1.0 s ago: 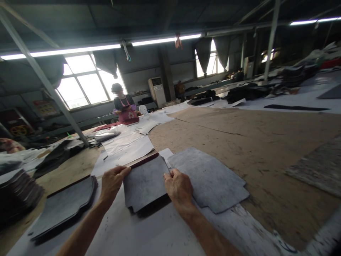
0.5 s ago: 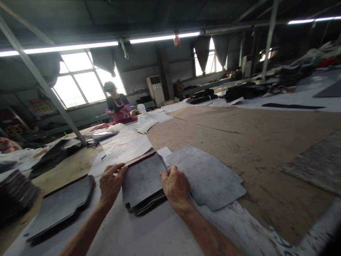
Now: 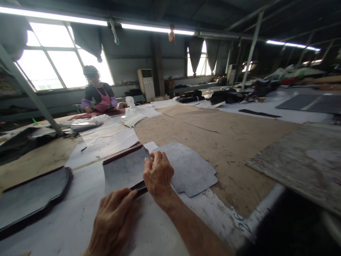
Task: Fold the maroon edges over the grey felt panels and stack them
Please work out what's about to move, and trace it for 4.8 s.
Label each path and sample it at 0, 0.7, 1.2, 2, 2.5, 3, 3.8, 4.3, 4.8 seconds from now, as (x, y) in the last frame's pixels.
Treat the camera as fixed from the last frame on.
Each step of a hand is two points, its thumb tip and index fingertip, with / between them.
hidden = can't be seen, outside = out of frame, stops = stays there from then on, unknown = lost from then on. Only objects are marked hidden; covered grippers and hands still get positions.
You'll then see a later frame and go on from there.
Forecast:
grey felt panel with maroon edge: (186, 168) (181, 165) (180, 160) (176, 159) (194, 158) (231, 161) outside outside outside
left hand: (132, 203)/(136, 189) (133, 209)/(141, 200) (174, 184)/(176, 178) (178, 184)/(178, 176) (184, 192)/(180, 191) (171, 175)/(177, 182) (91, 250)/(113, 243) (74, 228)/(95, 231) (140, 227)/(146, 211)
right hand: (149, 160)/(150, 156) (202, 188)/(192, 186) (197, 175)/(195, 182) (188, 172)/(191, 179) (197, 149)/(199, 153) (220, 164)/(227, 173) outside outside outside

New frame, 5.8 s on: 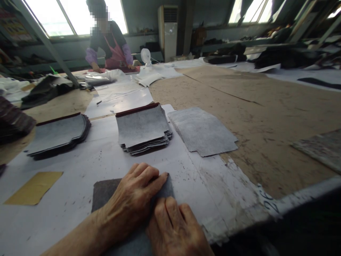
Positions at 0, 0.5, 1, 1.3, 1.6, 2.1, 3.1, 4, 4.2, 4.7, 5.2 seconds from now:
grey felt panel with maroon edge: (136, 219) (135, 219) (139, 220) (138, 221) (137, 223) (135, 224) (121, 224) (115, 223) (118, 218) (117, 218) (111, 219)
left hand: (160, 185)/(169, 176) (162, 188)/(170, 179) (153, 179)/(169, 175) (136, 181)/(153, 177) (138, 184)/(153, 178) (136, 186)/(151, 181) (119, 189)/(133, 185) (101, 193)/(115, 194) (101, 192)/(109, 197) (91, 190)/(102, 195) (75, 204)/(90, 205)
right hand: (159, 218)/(153, 213) (161, 217)/(155, 209) (180, 188)/(167, 178) (180, 190)/(166, 179) (172, 195)/(158, 186) (181, 165)/(171, 164) (144, 190)/(139, 180) (126, 191)/(123, 186) (114, 192)/(114, 191) (120, 190)/(109, 184) (122, 188)/(107, 183)

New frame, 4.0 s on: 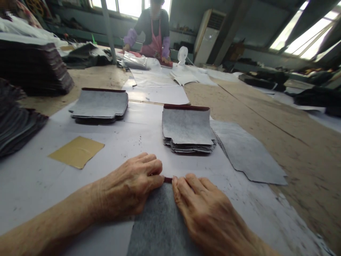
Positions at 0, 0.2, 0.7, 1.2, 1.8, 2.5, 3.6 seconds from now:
grey felt panel with maroon edge: (169, 223) (173, 219) (173, 219) (171, 219) (173, 218) (175, 223) (156, 184)
left hand: (149, 184)/(163, 189) (149, 182)/(157, 190) (139, 177)/(150, 186) (133, 189)/(149, 195) (130, 204)/(148, 206) (133, 202)/(149, 205) (148, 181)/(145, 180)
right hand: (186, 194)/(172, 184) (172, 190)/(161, 186) (173, 188)/(159, 178) (172, 187)/(155, 174) (170, 186)/(148, 173) (172, 184)/(153, 172) unknown

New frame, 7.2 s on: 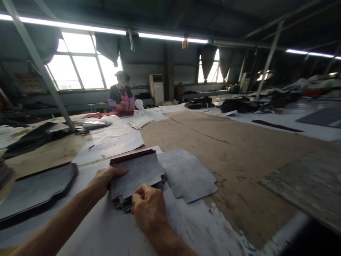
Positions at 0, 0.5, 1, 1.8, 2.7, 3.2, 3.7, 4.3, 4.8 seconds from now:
grey felt panel with maroon edge: (136, 174) (112, 178) stops
grey felt panel with maroon edge: (188, 174) (188, 174) (188, 173) (183, 168) (174, 203) (162, 247) outside outside outside

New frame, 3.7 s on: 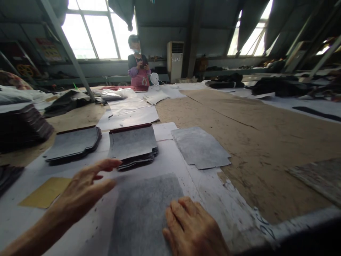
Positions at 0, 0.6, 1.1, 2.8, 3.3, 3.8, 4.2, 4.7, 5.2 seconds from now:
grey felt panel with maroon edge: (149, 216) (148, 218) (146, 216) hidden hidden (158, 232) (145, 233) (140, 233) (138, 234)
left hand: (124, 179)/(130, 166) (161, 180)/(167, 177) (164, 179)/(173, 179) unknown

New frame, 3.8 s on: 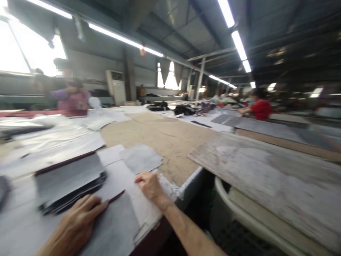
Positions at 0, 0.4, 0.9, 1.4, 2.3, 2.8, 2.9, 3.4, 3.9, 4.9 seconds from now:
grey felt panel with maroon edge: (109, 228) (101, 244) (97, 247) (96, 248) (91, 244) (85, 237) (85, 237) (85, 237) (86, 238) (72, 236)
left hand: (100, 205)/(115, 203) (94, 208)/(109, 201) (78, 214)/(93, 213) (80, 221)/(91, 217) (58, 231)/(75, 220) (45, 233)/(65, 224) (42, 235)/(62, 228) (28, 247)/(51, 236) (33, 255)/(55, 246) (64, 224)/(72, 225)
right hand: (138, 175)/(135, 182) (130, 185)/(119, 186) (117, 198)/(108, 201) (105, 206)/(101, 210) (99, 210)/(88, 215) (81, 218)/(76, 225) (81, 218)/(74, 224) (85, 219)/(64, 221) (84, 219)/(55, 227) (78, 214)/(81, 219)

